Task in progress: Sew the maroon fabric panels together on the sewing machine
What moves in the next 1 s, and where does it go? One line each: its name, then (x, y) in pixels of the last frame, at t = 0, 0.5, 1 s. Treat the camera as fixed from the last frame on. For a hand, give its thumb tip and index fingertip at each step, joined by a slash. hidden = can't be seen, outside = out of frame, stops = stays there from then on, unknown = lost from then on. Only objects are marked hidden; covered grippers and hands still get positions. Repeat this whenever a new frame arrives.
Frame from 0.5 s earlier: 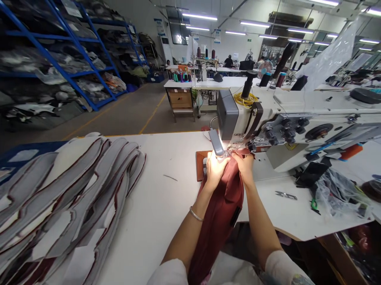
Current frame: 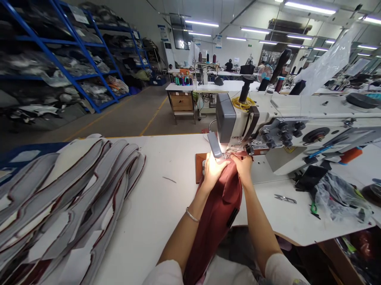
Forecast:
maroon fabric panel with grey backing: (220, 212) (215, 213) (218, 201)
right hand: (232, 155)/(234, 154) (257, 171)/(255, 174) (296, 173)/(318, 182)

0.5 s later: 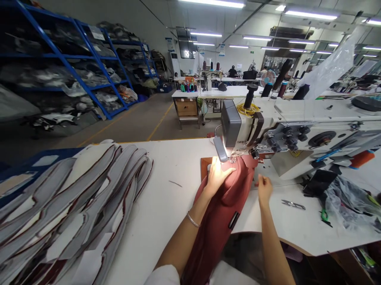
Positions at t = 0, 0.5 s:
maroon fabric panel with grey backing: (221, 218) (224, 206)
right hand: (263, 175)/(261, 179) (304, 177)/(328, 187)

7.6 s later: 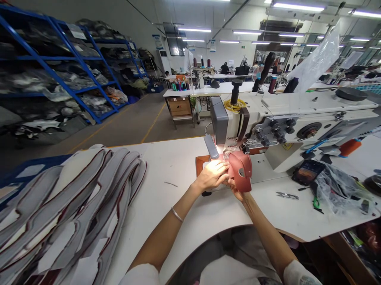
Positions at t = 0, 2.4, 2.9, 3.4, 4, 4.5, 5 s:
maroon fabric panel with grey backing: (239, 170) hidden (213, 141) stops
maroon fabric panel with grey backing: hidden hidden (81, 236) (184, 244) (216, 223) (217, 216) (219, 213)

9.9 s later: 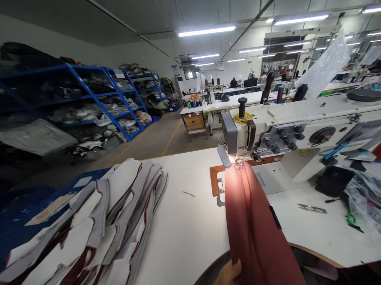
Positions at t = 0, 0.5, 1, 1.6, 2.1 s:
maroon fabric panel with grey backing: (253, 226) (269, 249) (247, 223) (225, 200) (221, 196)
left hand: (239, 256)/(251, 255) (225, 262)/(239, 242) (234, 257)/(213, 233) (202, 208)/(191, 200) (212, 217)/(199, 206)

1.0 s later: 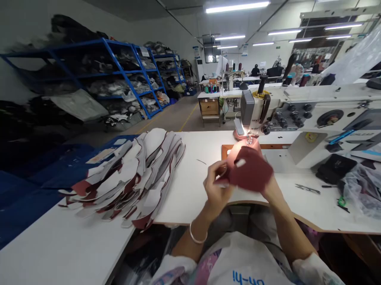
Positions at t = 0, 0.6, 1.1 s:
maroon fabric panel with grey backing: (248, 165) (233, 157) (230, 156)
left hand: (236, 177)/(224, 166) (216, 157)/(208, 154) (222, 167)/(212, 162)
right hand: (243, 165)/(245, 173) (227, 161)/(232, 165) (222, 161)/(225, 166)

